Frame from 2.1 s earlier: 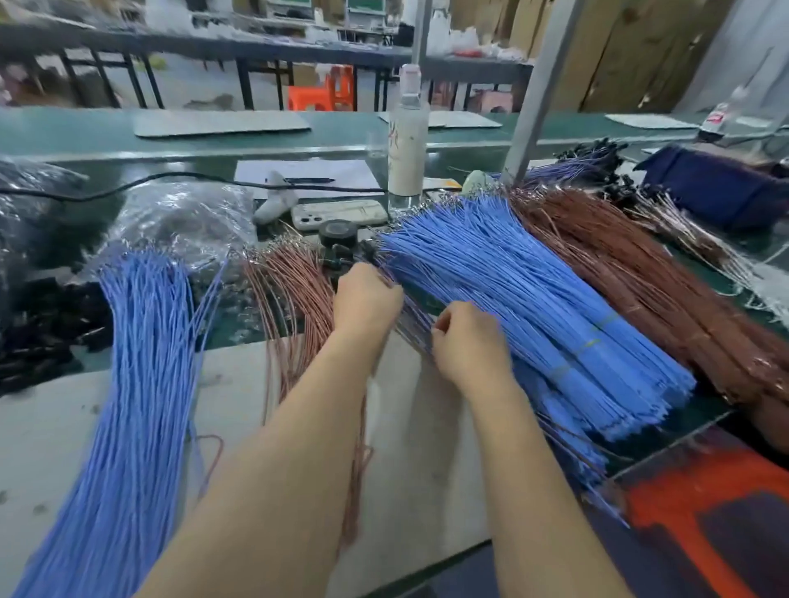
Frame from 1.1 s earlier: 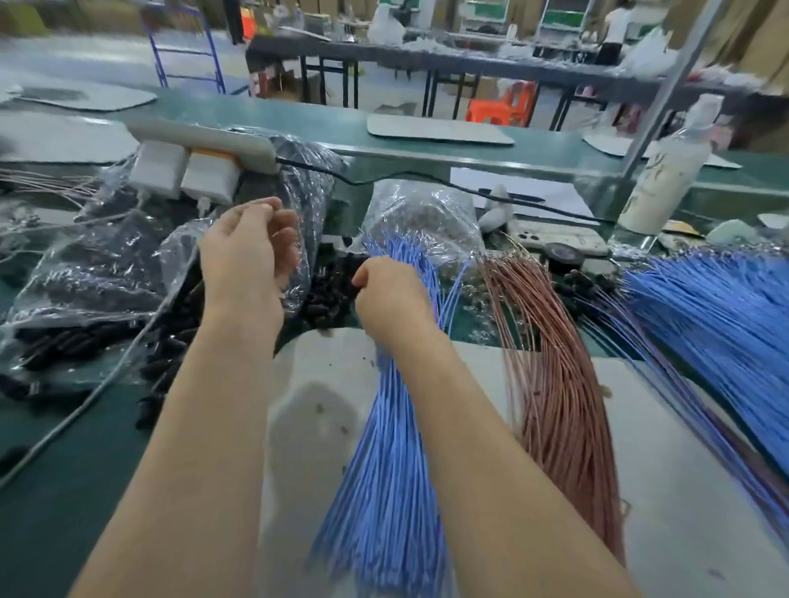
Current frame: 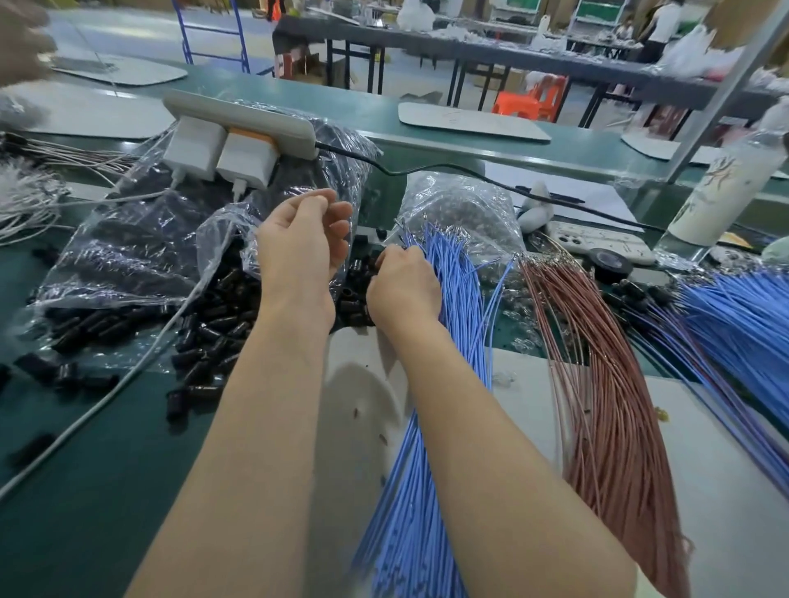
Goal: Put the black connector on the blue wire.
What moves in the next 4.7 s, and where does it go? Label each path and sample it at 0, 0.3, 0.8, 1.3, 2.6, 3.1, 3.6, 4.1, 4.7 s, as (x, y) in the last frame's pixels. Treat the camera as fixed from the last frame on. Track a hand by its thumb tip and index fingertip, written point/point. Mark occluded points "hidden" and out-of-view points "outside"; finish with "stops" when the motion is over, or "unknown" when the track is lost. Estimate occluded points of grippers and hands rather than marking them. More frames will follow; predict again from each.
black connector: hidden (388, 250) (495, 258) (458, 255) (510, 272) (516, 301) (527, 297) (517, 283) (537, 300)
blue wire: hidden hidden hidden hidden (645, 388) (606, 287) (618, 271) (619, 278) (635, 283)
left hand: (323, 203)/(336, 191) (327, 206)/(340, 197) (499, 258)/(503, 265) (456, 260)/(456, 256) (511, 270)/(526, 276) (517, 297)/(523, 302) (526, 302)/(529, 302) (520, 286)/(518, 287) (543, 313)/(541, 306)
right hand: (385, 272)/(386, 258) (394, 248)/(389, 239) (497, 263)/(504, 269) (449, 337)/(492, 350) (624, 276)/(620, 264) (648, 276)/(660, 272) (570, 273)/(567, 278) (630, 262)/(611, 265) (656, 267)/(632, 264)

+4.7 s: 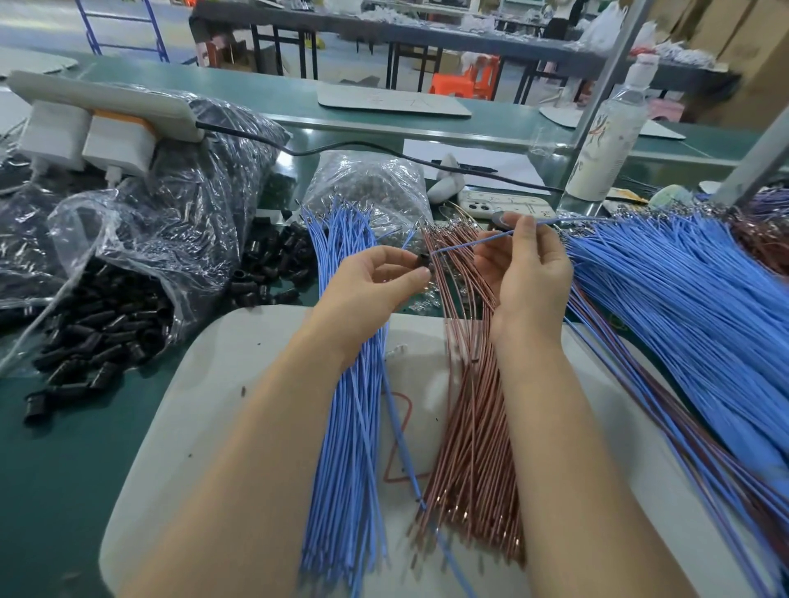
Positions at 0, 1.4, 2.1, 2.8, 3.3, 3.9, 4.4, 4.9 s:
black connector: (422, 260) (399, 263) (392, 259) (411, 239) (420, 252) (424, 244) (417, 268) (415, 265)
blue wire: (505, 234) (494, 205) (499, 227) (501, 228) (494, 222) (505, 224) (514, 214) (504, 203)
left hand: (428, 272)/(426, 266) (409, 266)/(404, 261) (404, 258)/(398, 260) (415, 250)/(419, 244) (430, 262)/(427, 254) (432, 258)/(434, 251) (426, 275)/(428, 270) (423, 273)/(426, 267)
right hand: (525, 217)/(502, 216) (481, 201)/(461, 215) (470, 226)/(465, 231) (467, 230)/(456, 228) (473, 222)/(473, 230) (470, 228)/(473, 230) (505, 211)/(509, 216) (478, 211)/(479, 216)

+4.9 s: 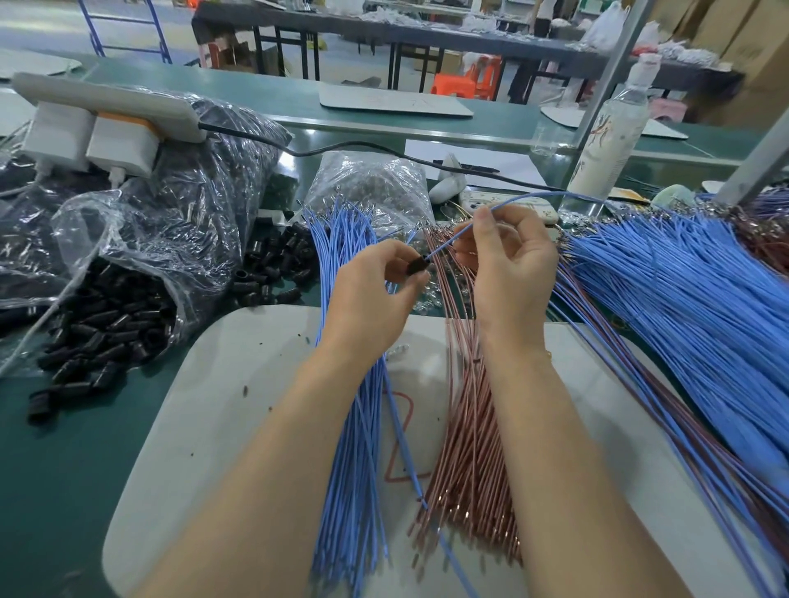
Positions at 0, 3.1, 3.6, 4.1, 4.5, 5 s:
black connector: (417, 264) hidden hidden (377, 236) (365, 233) (384, 236)
blue wire: (505, 202) (406, 380) (410, 378) (385, 378) (377, 378) (379, 384)
right hand: (480, 210)/(480, 215) (397, 268)/(392, 280) (403, 276)/(391, 287) (377, 290)/(375, 308) (448, 305)/(453, 286) (460, 280)/(461, 288)

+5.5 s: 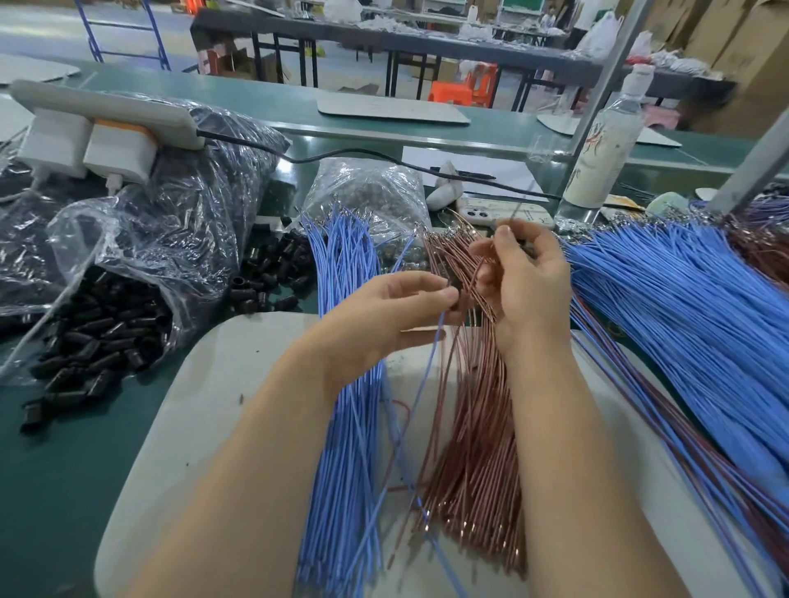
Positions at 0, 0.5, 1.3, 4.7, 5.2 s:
black connector: (454, 296) (421, 263) (420, 269) (413, 245) (408, 246)
blue wire: (408, 417) (394, 396) (388, 407) stops
brown wire: (451, 345) (391, 336) (574, 201) (395, 398) (393, 397)
left hand: (454, 296)/(454, 294) (427, 273)/(431, 272) (427, 279)/(424, 273) (411, 251)/(416, 244) (411, 252)/(415, 240)
right hand: (499, 229)/(499, 225) (431, 257)/(426, 265) (505, 223)/(503, 225) (411, 287)/(398, 290) (408, 290)/(398, 291)

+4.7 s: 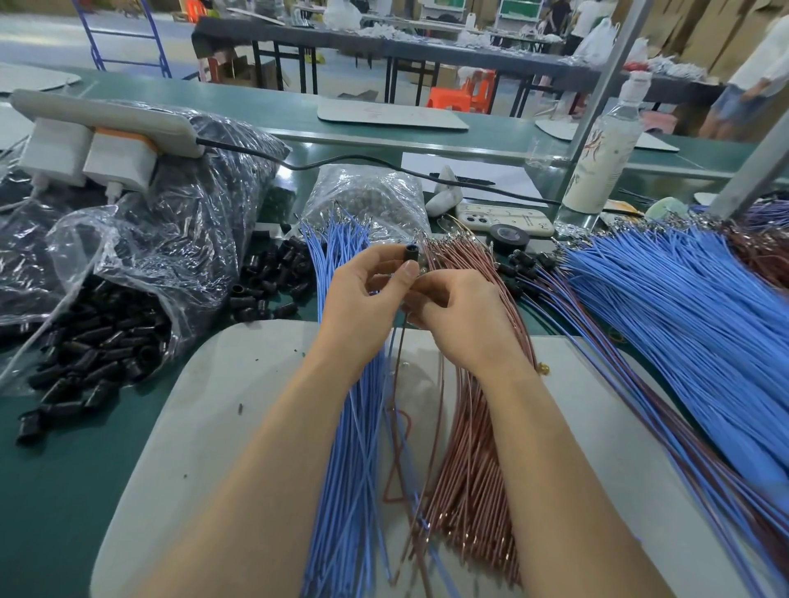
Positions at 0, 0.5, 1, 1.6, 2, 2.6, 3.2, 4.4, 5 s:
black connector: (412, 253) (407, 254) (427, 274) (367, 237) (375, 242) (385, 251) (387, 254) (429, 272) (418, 276)
brown wire: (394, 407) (393, 406) (391, 423) (385, 400) (384, 401) (385, 413) (385, 413) (386, 427) (386, 426)
left hand: (410, 258)/(415, 252) (410, 259)/(414, 248) (436, 272)/(440, 255) (370, 243)/(378, 226) (374, 249)/(384, 230) (383, 258)/(395, 238) (385, 263)/(400, 243) (415, 295)/(415, 305) (414, 283)/(426, 291)
right hand: (411, 294)/(398, 297) (407, 298)/(397, 298) (428, 295)/(414, 284) (414, 319)/(417, 320) (413, 327)/(420, 324) (423, 307)/(418, 300) (404, 307)/(409, 300) (403, 262)/(424, 271) (444, 269)/(447, 247)

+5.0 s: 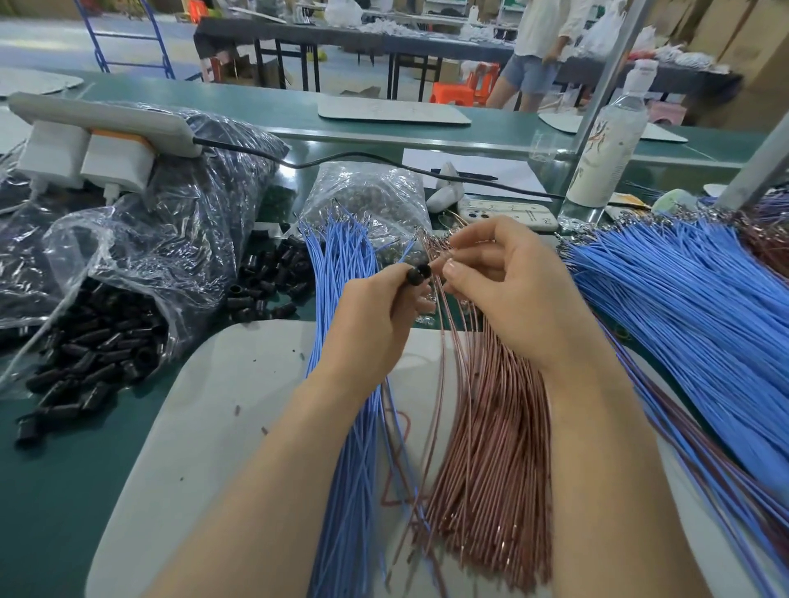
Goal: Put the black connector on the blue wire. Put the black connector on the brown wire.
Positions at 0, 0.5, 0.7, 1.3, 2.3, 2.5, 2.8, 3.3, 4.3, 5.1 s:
black connector: (418, 274) (413, 270) (415, 274) (429, 280) (411, 279) (413, 221) outside hidden hidden hidden
blue wire: (396, 425) (394, 425) (396, 429) (391, 428) (388, 422) (387, 407) (524, 174) (643, 382) hidden hidden
brown wire: (387, 425) (387, 425) (388, 429) (377, 434) (375, 428) (389, 407) (520, 174) (639, 384) hidden hidden
left hand: (414, 281)/(426, 289) (409, 275)/(419, 281) (409, 277)/(418, 280) (423, 289)/(426, 311) (416, 287)/(411, 291) (425, 233)/(422, 231) outside (620, 300)/(621, 304) (220, 239)/(225, 230) (293, 228)/(303, 228)
right hand: (444, 266)/(446, 244) (434, 266)/(431, 259) (437, 264)/(431, 263) (438, 268)/(433, 260) (421, 265)/(421, 269) (428, 218)/(385, 220) (536, 190)/(463, 192) (654, 374)/(656, 376) (320, 274)/(323, 266) (336, 241)/(327, 239)

